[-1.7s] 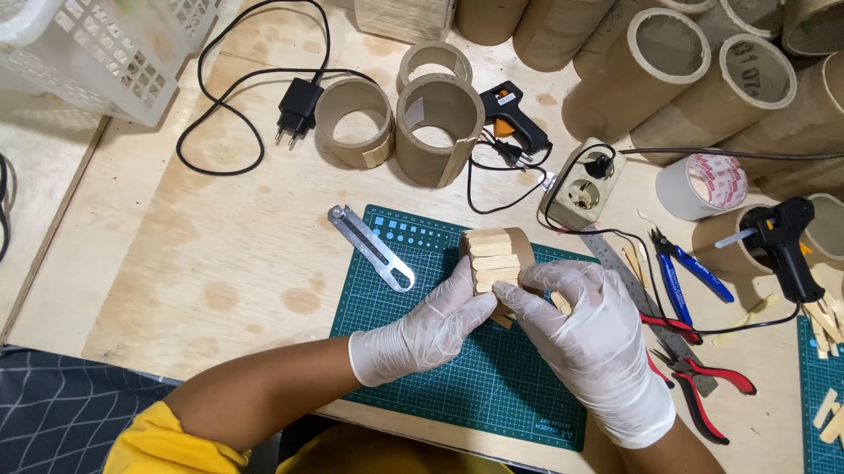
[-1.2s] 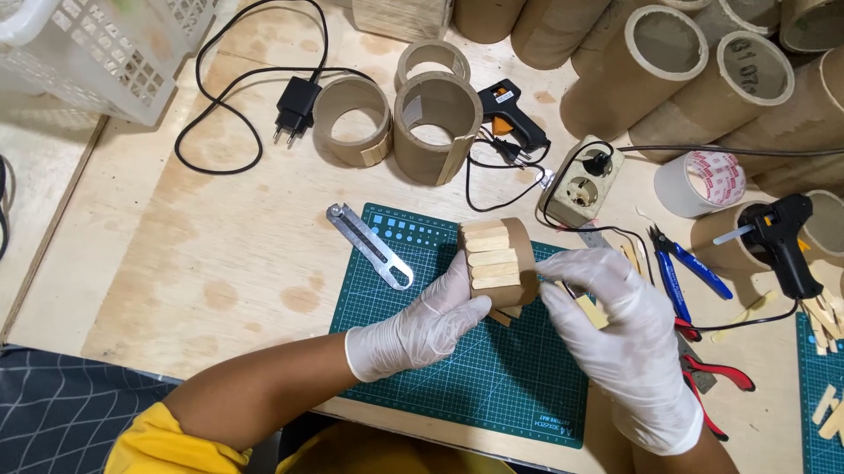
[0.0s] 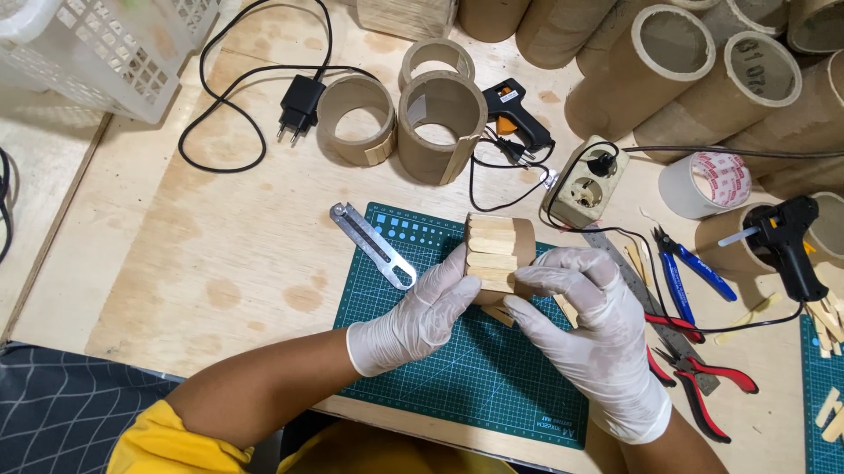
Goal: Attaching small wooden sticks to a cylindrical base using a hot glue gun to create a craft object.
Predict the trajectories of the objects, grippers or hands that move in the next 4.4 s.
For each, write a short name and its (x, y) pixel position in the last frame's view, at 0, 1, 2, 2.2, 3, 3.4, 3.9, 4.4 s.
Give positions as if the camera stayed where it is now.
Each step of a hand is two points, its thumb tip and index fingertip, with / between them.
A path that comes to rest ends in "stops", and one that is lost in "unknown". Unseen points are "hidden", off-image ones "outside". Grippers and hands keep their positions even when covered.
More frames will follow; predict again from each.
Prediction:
short cardboard ring clad with wooden sticks: (500, 257) (501, 259) (498, 260) (492, 247) (445, 232) stops
black hot glue gun with glue stick: (787, 241) (787, 241) (787, 241) (787, 241) (787, 241) (787, 241) (790, 239) (807, 234)
left hand: (475, 279)/(494, 231) (472, 282)/(487, 233) (478, 306)/(496, 230) (485, 295)/(493, 223) (427, 298)/(466, 248) (494, 321)/(517, 325) (472, 311)/(491, 306) (476, 308)/(485, 309)
right hand: (509, 300)/(523, 275) (515, 308)/(516, 283) (512, 301)/(523, 279) (544, 299)/(551, 275) (672, 313)/(663, 307) (718, 286)/(717, 279) (795, 279)/(837, 254) (816, 277)/outside

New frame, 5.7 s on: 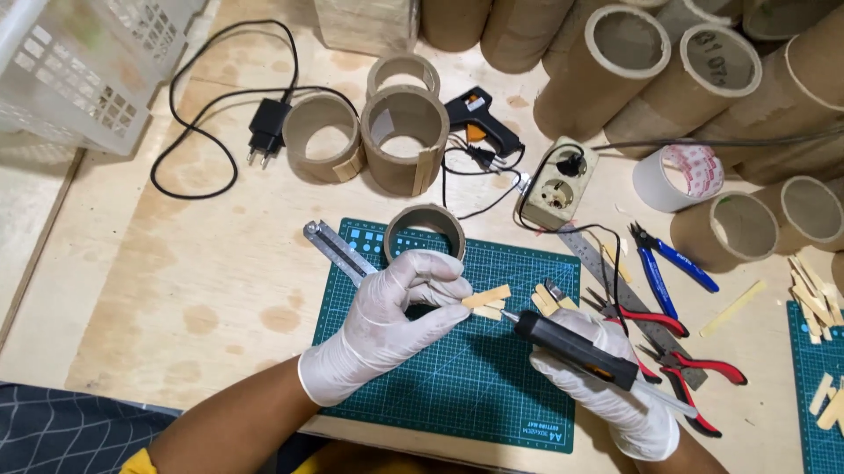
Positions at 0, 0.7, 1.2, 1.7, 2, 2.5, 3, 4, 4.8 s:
right hand: (533, 341)/(549, 347) (530, 360)/(534, 344) (568, 341)/(567, 323) (530, 355)/(542, 352) (545, 355)/(551, 339) (529, 358)/(538, 345) (531, 353)/(543, 349) stops

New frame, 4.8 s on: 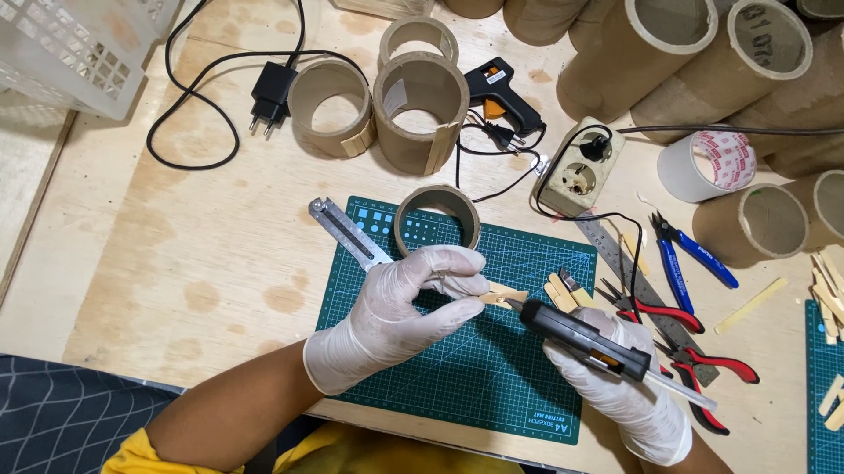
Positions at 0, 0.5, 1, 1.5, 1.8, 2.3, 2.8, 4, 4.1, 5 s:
short cardboard ring clad with wooden sticks: (437, 224) (437, 224) (437, 224) (437, 224) (437, 224) (438, 230) (491, 261) (494, 279) stops
black hot glue gun with glue stick: (584, 340) (616, 318) (804, 228) (793, 230) stops
short flat wooden stick: (502, 296) (500, 292) (503, 292) (504, 297) (510, 308) (518, 374) (495, 394) (511, 325) (506, 314) (507, 313)
left hand: (479, 303)/(474, 259) (477, 297)/(472, 254) (478, 297)/(474, 248) (482, 304)/(478, 250) (485, 310)/(486, 254) (428, 275)/(438, 246) (491, 308)/(489, 255) (465, 311)/(495, 292) (485, 329)/(494, 288) (467, 318)/(494, 313)
right hand: (548, 341)/(558, 339) (609, 313)/(605, 309) (786, 258)/(838, 229) (555, 321)/(567, 306) (538, 308)/(543, 311) (541, 364)/(542, 362) (521, 389)/(520, 395) (540, 322)/(537, 323) (536, 320)/(538, 322) (534, 316)/(537, 316)

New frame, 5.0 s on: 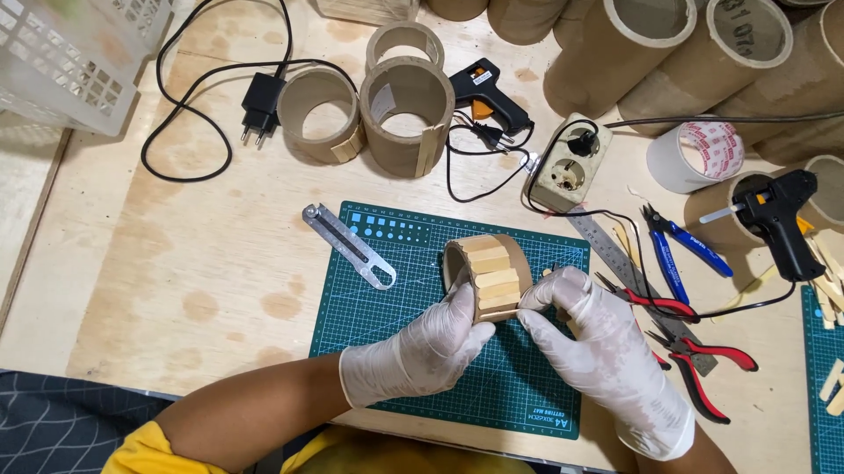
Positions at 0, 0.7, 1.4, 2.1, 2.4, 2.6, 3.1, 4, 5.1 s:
short flat wooden stick: (498, 311) (500, 310) (499, 306) (492, 305) (491, 306) (492, 306) (490, 303) (474, 302) (479, 301)
left hand: (463, 318)/(490, 312) (468, 306)/(496, 303) (463, 313)/(500, 304) (471, 313)/(480, 289) (472, 315)/(483, 299) (474, 313)/(485, 298) (475, 309)/(483, 300) (471, 297)/(488, 261) (470, 313)/(472, 262)
right hand: (525, 313)/(528, 313) (524, 313)/(532, 315) (519, 308)/(531, 309) (506, 314)/(495, 308) (508, 314)/(494, 307) (507, 313)/(494, 305) (508, 309)/(494, 299) (504, 322)/(510, 307) (510, 322)/(513, 311)

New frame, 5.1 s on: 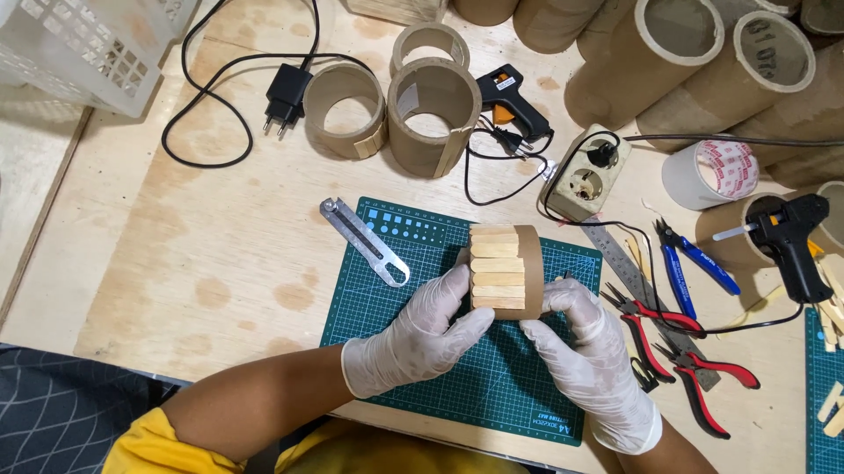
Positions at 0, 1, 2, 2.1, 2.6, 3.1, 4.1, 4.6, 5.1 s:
short cardboard ring clad with wooden sticks: (505, 271) (510, 279) (509, 277) (506, 276) (502, 273) (506, 272) (501, 272) (516, 270) (520, 239)
short flat wooden stick: (498, 303) (514, 312) (506, 314) (500, 313) (496, 311) (499, 310) (495, 311) (510, 307) hidden
left hand: (490, 314)/(493, 264) (506, 331)/(516, 275) (505, 325)/(518, 276) (504, 319)/(517, 272) (499, 306)/(512, 264) (476, 305)/(482, 260) (499, 306)/(509, 259) (501, 320)/(516, 263) (513, 437)/(523, 421)
right hand: (528, 325)/(531, 315) (541, 315)/(534, 291) (546, 316)/(532, 296) (542, 316)/(529, 296) (531, 322)/(527, 298) (536, 319)/(533, 295) (529, 322)/(531, 299) (549, 310)/(541, 289) (544, 278)/(528, 261)

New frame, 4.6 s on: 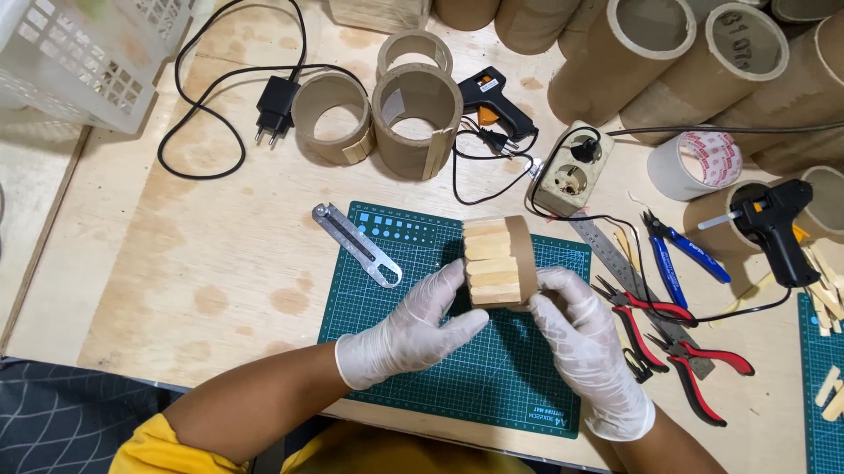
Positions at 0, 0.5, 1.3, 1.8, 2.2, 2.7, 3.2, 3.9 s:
short cardboard ring clad with wooden sticks: (500, 262) (502, 232) (438, 236) (437, 239) (495, 277) (486, 296) (477, 302) (453, 252)
left hand: (487, 312)/(501, 256) (499, 424)/(509, 409) (499, 405)/(501, 397) (500, 412)/(499, 405) stops
right hand: (534, 301)/(526, 281) (527, 270)/(513, 254) (526, 281)/(508, 257) (470, 266)/(456, 242) (555, 289)/(538, 280) (550, 309)/(529, 304) (539, 313)/(521, 310) (478, 297)/(469, 273)

